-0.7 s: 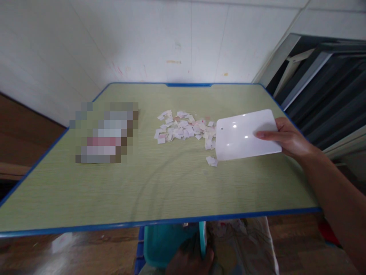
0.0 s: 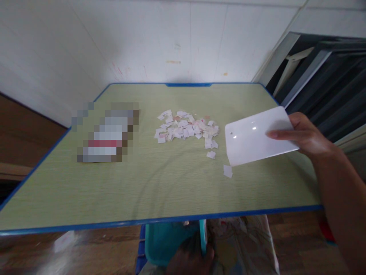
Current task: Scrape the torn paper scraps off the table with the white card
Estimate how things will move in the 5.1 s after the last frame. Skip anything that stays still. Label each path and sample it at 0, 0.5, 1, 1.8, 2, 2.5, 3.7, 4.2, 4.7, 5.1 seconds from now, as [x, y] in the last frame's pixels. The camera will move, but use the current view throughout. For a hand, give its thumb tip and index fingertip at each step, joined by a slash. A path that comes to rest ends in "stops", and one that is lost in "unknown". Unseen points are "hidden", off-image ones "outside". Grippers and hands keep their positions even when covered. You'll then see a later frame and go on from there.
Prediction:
white plastic card: [260, 137] [256, 136] [258, 134] [246, 138] [236, 144] [246, 133] [247, 137] [251, 130] [256, 146] [249, 136]
torn white paper scrap: [228, 172] [233, 189] stops
torn white paper scrap: hidden [226, 165] [224, 160] [233, 176] [233, 176] [233, 176] [233, 176] [233, 176] [233, 184] [233, 184]
torn white paper scrap: [211, 155] [211, 155] [211, 155] [211, 155] [211, 155] [211, 155] [211, 155] [216, 161] [219, 166] [219, 166]
right hand: [268, 136]/[272, 138] [267, 135]/[269, 137] [267, 135]/[268, 137] [252, 139]/[250, 140] [249, 145]/[244, 143] [254, 133]/[252, 133] [254, 136]/[253, 137] [259, 131]/[262, 134] [265, 140]/[261, 139] [256, 134]/[253, 133]

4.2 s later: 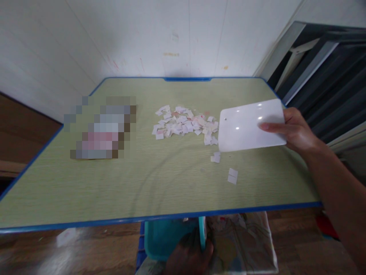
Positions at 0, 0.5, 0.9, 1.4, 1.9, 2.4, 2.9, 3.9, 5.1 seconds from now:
white plastic card: [252, 126] [257, 142] [250, 132] [248, 127] [250, 129] [243, 125] [248, 122] [263, 134] [259, 139]
torn white paper scrap: [233, 173] [233, 181] stops
torn white paper scrap: [216, 157] [218, 163] [218, 163] [215, 154] [217, 159] [215, 155] [218, 151] [238, 173] [234, 175]
right hand: [261, 127]/[264, 130] [266, 136]/[262, 135] [257, 130]/[254, 129] [257, 128]/[257, 130] [259, 128]/[259, 129] [253, 128]/[254, 131] [258, 126]/[262, 128] [273, 135]/[269, 130] [270, 139]/[266, 135]

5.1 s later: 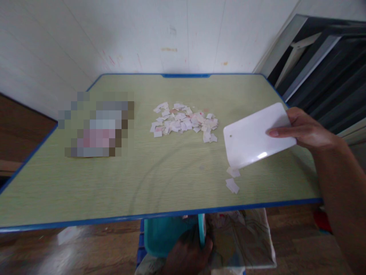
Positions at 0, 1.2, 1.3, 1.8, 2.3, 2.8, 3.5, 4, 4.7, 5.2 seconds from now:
white plastic card: [259, 136] [266, 152] [264, 147] [256, 150] [252, 162] [249, 129] [241, 152] [221, 165] [178, 161] [185, 167]
torn white paper scrap: [232, 187] [232, 187] [232, 187] [232, 186] [242, 211] hidden hidden hidden hidden hidden
torn white paper scrap: [230, 182] [230, 182] [230, 182] [230, 182] [238, 206] hidden hidden hidden hidden hidden
torn white paper scrap: [233, 172] [246, 200] [246, 197] hidden hidden hidden hidden hidden hidden hidden
right hand: [270, 136]/[266, 132] [276, 145]/[270, 145] [275, 143]/[271, 143] [268, 143]/[260, 143] [266, 155]/[259, 154] [259, 129]/[255, 130] [246, 162]/[245, 157] [226, 177]/[227, 183] [192, 165]/[195, 164] [199, 173]/[199, 172]

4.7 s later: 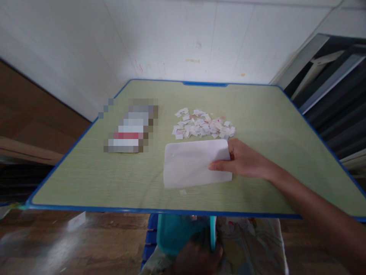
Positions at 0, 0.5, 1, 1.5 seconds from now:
white plastic card: [197, 163] [204, 169] [225, 172] [196, 179]
right hand: [211, 168]/[212, 168] [219, 175]/[217, 175] [235, 183]/[235, 188] [211, 189]/[221, 196]

